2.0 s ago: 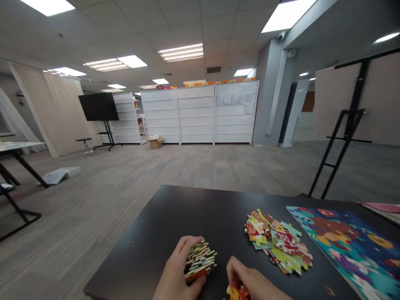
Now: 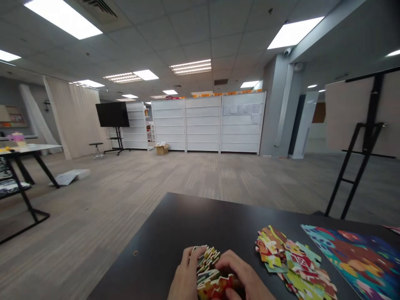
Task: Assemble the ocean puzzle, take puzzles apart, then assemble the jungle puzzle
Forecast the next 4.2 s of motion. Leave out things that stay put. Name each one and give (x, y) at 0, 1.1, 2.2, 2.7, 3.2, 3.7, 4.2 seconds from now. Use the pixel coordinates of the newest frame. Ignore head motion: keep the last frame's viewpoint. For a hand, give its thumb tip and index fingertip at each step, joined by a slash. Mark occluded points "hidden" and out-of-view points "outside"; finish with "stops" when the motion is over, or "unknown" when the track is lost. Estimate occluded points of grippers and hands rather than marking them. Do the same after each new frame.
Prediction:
stack of yellow-orange puzzle pieces: (212, 275) (216, 272) (217, 286) (215, 286) (216, 293) (219, 285) (213, 274)
left hand: (202, 296)/(205, 250) (213, 298)/(213, 254) outside/(219, 262) outside/(217, 264) outside/(229, 276) outside/(228, 283) (223, 296)/(217, 263)
right hand: (230, 297)/(216, 277) (224, 261)/(221, 251) unknown

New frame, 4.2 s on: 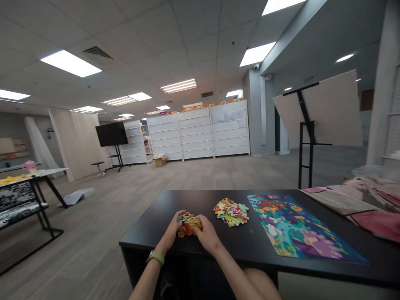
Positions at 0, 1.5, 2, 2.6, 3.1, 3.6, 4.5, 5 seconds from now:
stack of yellow-orange puzzle pieces: (189, 225) (169, 207) stops
pile of green and red puzzle pieces: (231, 212) (235, 216) (215, 222) (206, 217) (204, 213) stops
blue ocean puzzle: (294, 223) (294, 223) (294, 223) (294, 223) (284, 226) (280, 226) (273, 228) (281, 239)
left hand: (186, 222)/(187, 213) (171, 206)/(167, 200) (215, 235)/(212, 204) (205, 217)/(203, 204) (236, 239)/(235, 224) (296, 278)/(293, 264) (252, 216)/(262, 218) (260, 235)/(263, 222)
right hand: (197, 229)/(194, 221) (220, 201)/(218, 194) (210, 206)/(212, 207) (229, 209)/(228, 205) (290, 280)/(282, 260) (291, 253)/(292, 254) (267, 203)/(268, 197) (268, 204)/(268, 198)

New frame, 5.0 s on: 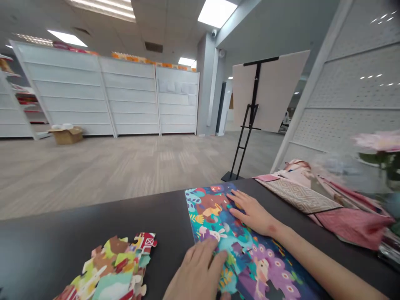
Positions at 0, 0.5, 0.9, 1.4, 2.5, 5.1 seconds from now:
blue ocean puzzle: (231, 240) (235, 235) (239, 241) (239, 246) (231, 238) (240, 270)
left hand: (223, 290)/(226, 254) (230, 291)/(230, 279) (228, 293)/(227, 282) outside/(231, 288) (237, 286)/(253, 270) outside
right hand: (229, 211)/(226, 196) (239, 197)/(231, 197) outside/(230, 274) outside/(242, 263) (300, 262)/(279, 253) unknown

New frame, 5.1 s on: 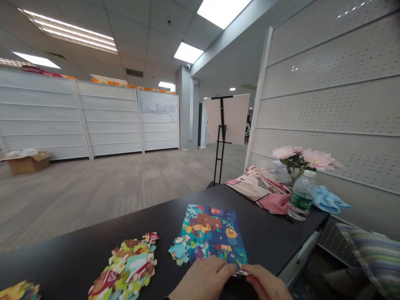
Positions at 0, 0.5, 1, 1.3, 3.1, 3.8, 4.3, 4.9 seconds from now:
left hand: (226, 282)/(236, 273) (229, 292)/(235, 275) (232, 281)/(236, 275) (232, 281)/(226, 274) (218, 254)/(226, 254) (229, 280)/(229, 258) (229, 271)/(225, 254) (223, 258)/(225, 252)

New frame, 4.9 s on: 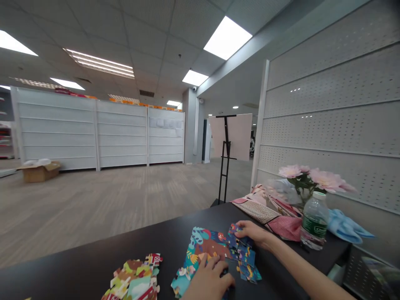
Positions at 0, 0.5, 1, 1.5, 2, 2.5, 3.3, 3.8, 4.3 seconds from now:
blue ocean puzzle: (214, 255) (212, 259) (211, 259) (210, 258) (214, 258) (213, 259) (211, 263) (210, 259) (209, 257)
left hand: (230, 291)/(233, 284) outside/(237, 288) outside/(244, 288) outside/(242, 281) outside/(239, 270) outside/(233, 265) outside/(236, 273) outside/(232, 259) outside/(225, 248)
right hand: (231, 229)/(232, 231) (245, 265)/(238, 243) (237, 270)/(234, 252) (231, 268)/(226, 243) (233, 248)/(229, 239) (234, 256)/(229, 242) (236, 267)/(234, 261) (232, 273)/(230, 262) (228, 246)/(228, 239)

